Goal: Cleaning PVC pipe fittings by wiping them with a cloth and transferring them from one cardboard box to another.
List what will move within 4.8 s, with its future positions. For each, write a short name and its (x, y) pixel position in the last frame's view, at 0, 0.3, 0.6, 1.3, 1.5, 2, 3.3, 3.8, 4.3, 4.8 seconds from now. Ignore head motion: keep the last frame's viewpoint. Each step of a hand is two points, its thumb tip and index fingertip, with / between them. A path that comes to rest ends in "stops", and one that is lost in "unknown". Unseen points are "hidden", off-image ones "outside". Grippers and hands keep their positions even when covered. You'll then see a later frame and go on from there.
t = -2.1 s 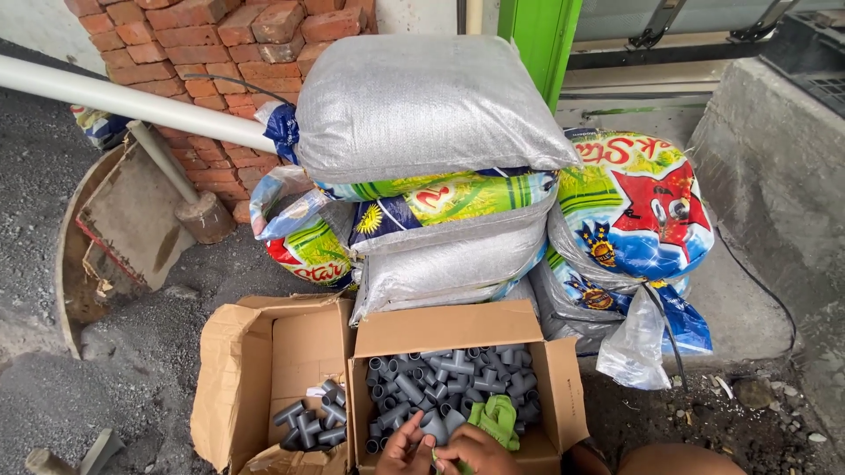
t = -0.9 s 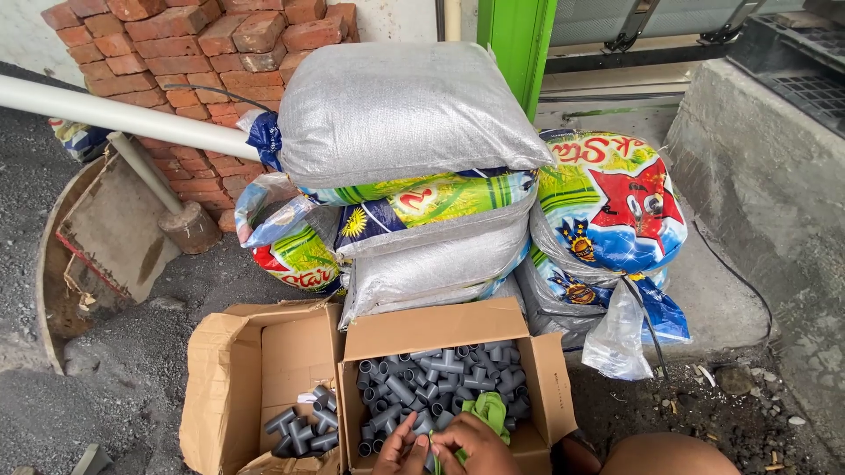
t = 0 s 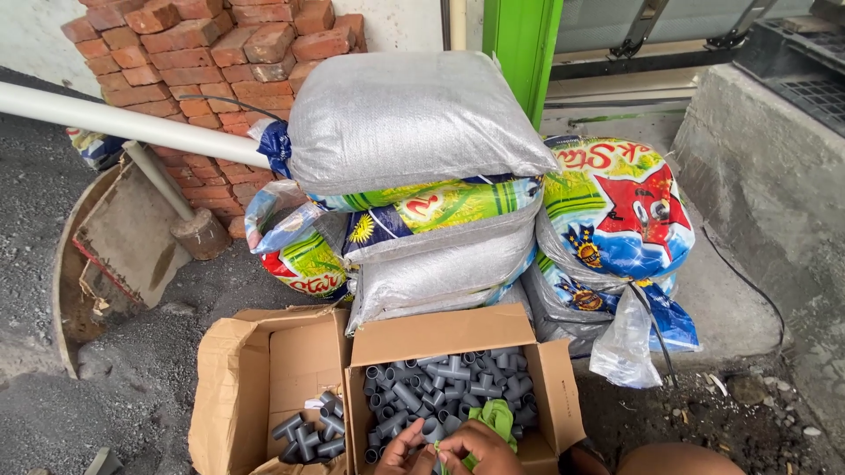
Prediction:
green cloth: (490, 422) (488, 423) (487, 420) (480, 424) (461, 449) (478, 426) (474, 431) (484, 426) stops
right hand: (441, 447)/(441, 445) (443, 448)/(444, 447) (441, 455)/(440, 455) (443, 455)/(444, 456) (447, 440)/(450, 444) (435, 464)/(430, 456) (448, 445)/(446, 433) (434, 473)/(435, 418) outside/(439, 412) outside/(425, 429)

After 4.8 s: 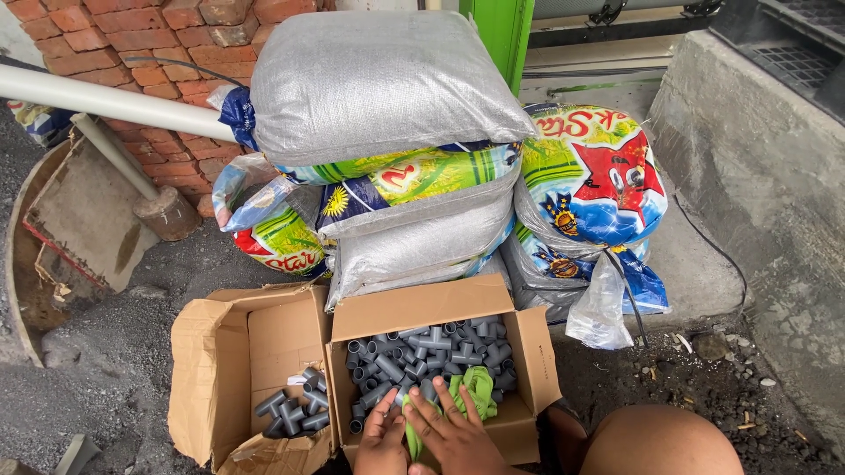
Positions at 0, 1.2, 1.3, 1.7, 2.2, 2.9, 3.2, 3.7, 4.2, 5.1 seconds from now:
green cloth: (462, 398) (462, 393) (465, 391) (460, 398) (460, 394) (457, 395) (435, 405) (442, 411) (447, 397) (446, 400)
grey PVC tee fitting: (407, 400) (409, 404) (413, 403) (408, 405) (409, 401) hidden hidden hidden (403, 368) (395, 378)
left hand: (401, 416)/(394, 389) (418, 418)/(401, 388) (420, 419)/(403, 388) (413, 419)/(398, 390) (414, 418)/(400, 389) (415, 413)/(403, 387) (413, 406)/(400, 383) (396, 398)/(386, 386) (409, 374)/(398, 357) (400, 374)/(403, 369)
right hand: outside/(407, 401) (418, 445)/(418, 385) (420, 437)/(422, 379) (413, 457)/(414, 392) (414, 442)/(420, 381) (414, 448)/(412, 389) (431, 394)/(431, 348) (587, 189)/(591, 180) (603, 204)/(613, 190) (596, 297)/(571, 315)

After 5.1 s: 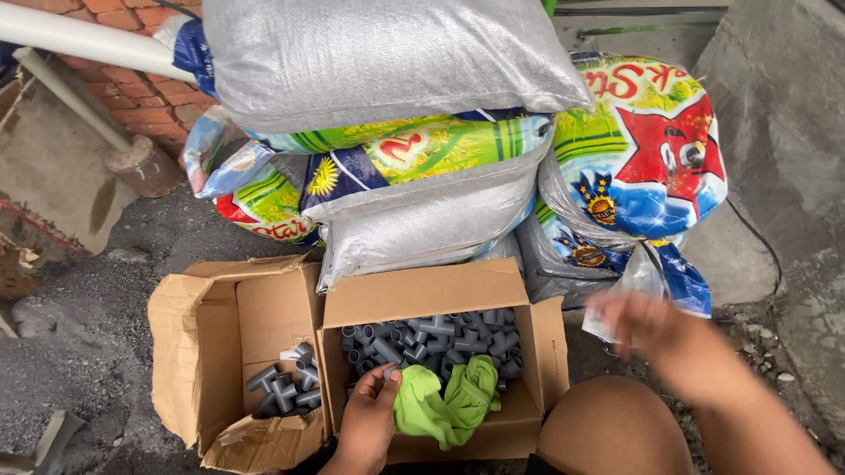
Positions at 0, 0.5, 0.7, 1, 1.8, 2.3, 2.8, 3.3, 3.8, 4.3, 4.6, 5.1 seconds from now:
green cloth: (445, 402) (448, 402) (449, 400) (449, 403) (443, 386) (440, 400) (439, 392) (444, 400) (444, 402) (461, 399) (464, 394) (453, 390)
grey PVC tee fitting: (389, 376) (395, 378) (398, 375) (396, 382) (398, 379) (419, 373) (401, 391) (406, 378) (407, 388) (395, 395) (397, 389) (404, 388)
left hand: (395, 373)/(399, 365) (400, 373)/(406, 372) (405, 374)/(409, 372) (402, 377)/(408, 377) (402, 376)/(393, 359) (418, 397)/(405, 357) (415, 407)/(398, 351) (412, 407)/(397, 356) (408, 399)/(408, 366) (396, 394)/(408, 371) (412, 395)/(412, 370) (418, 392)/(409, 380)

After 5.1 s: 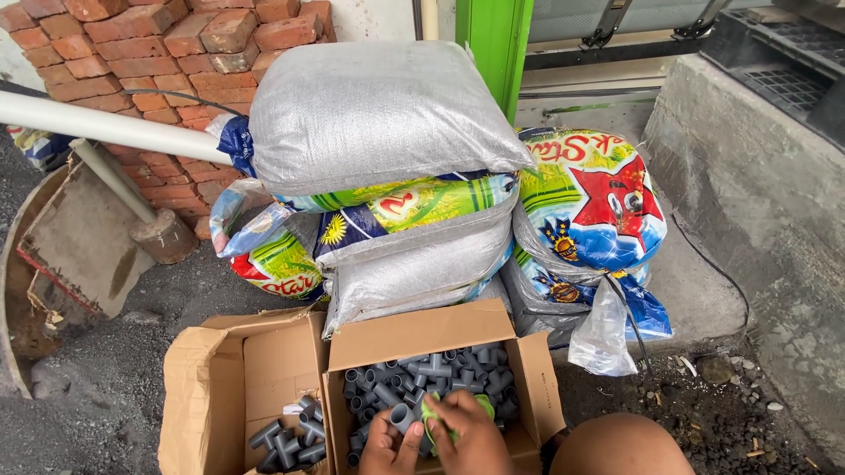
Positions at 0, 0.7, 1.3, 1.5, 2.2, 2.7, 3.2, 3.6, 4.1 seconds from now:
green cloth: (452, 416) (462, 418) (447, 419) (441, 430) (446, 417) (466, 421) (467, 418) (472, 414) (452, 425)
left hand: (420, 425)/(411, 415) (412, 426)/(410, 408) (421, 430)/(417, 412) (421, 433)/(415, 406) (414, 427)/(400, 416) (417, 426)/(411, 406) (414, 431)/(407, 396) (428, 446)/(414, 404) (425, 448)/(417, 429)
right hand: (430, 422)/(426, 388) (426, 438)/(415, 408) (431, 423)/(419, 408) (430, 423)/(423, 407) (433, 410)/(429, 395) (424, 443)/(420, 413) (425, 440)/(418, 420) (432, 438)/(413, 417) (435, 418)/(426, 396)

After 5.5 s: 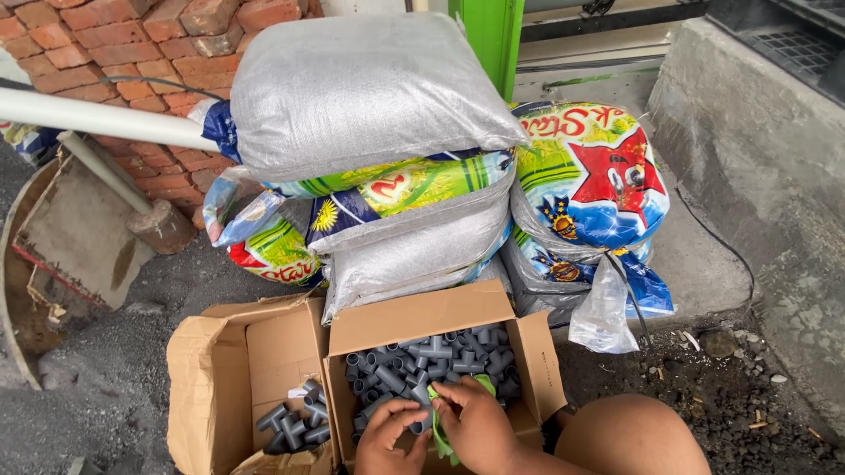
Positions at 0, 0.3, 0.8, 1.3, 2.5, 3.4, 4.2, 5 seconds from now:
green cloth: (449, 416) (445, 429) (453, 404) (452, 404) (471, 399) (462, 400) (437, 416) (463, 399)
grey PVC tee fitting: (421, 408) (420, 404) (411, 416) (418, 414) (425, 415) (413, 429) (416, 423) (409, 414)
left hand: (427, 431)/(429, 414) (427, 429)/(427, 417) (426, 420)/(410, 412) (402, 407)/(410, 405) (414, 415)/(422, 396) (404, 405)/(417, 422) (416, 414)/(424, 422) (393, 400)/(406, 402)
right hand: (439, 400)/(435, 383) (438, 391)/(434, 383) (429, 413)/(414, 396) (433, 404)/(425, 384) (424, 416)/(428, 384) (421, 425)/(415, 406) (432, 404)/(429, 401) (409, 438)/(407, 434)

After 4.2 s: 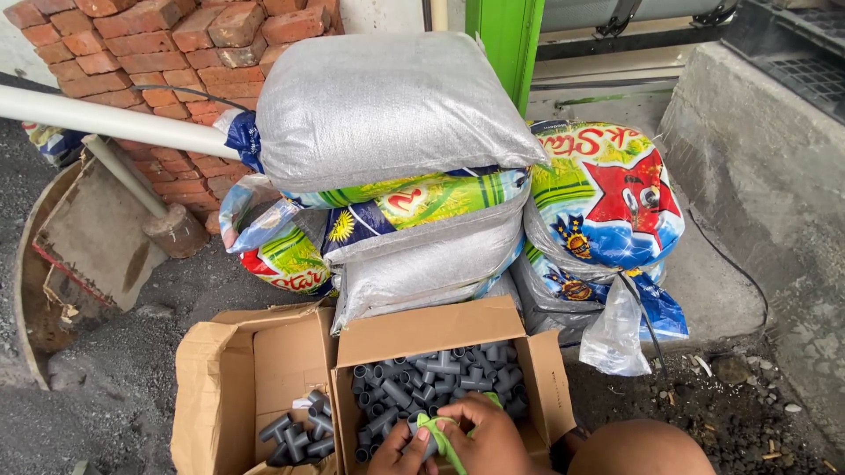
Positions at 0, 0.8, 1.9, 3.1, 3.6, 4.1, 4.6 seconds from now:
green cloth: (448, 431) (475, 416) (462, 426) (461, 424) (471, 419) (464, 421) (464, 423)
left hand: (426, 429)/(433, 437) (403, 414)/(415, 416) (409, 418)/(422, 409) (422, 424)/(435, 416) (422, 429)/(428, 416) (431, 430)/(433, 418) (429, 432)/(431, 407)
right hand: (443, 420)/(440, 416) (419, 453)/(417, 449) (437, 435)/(424, 415) (443, 425)/(439, 408) (435, 438)/(431, 421) (446, 420)/(443, 409) (445, 429)/(441, 407)

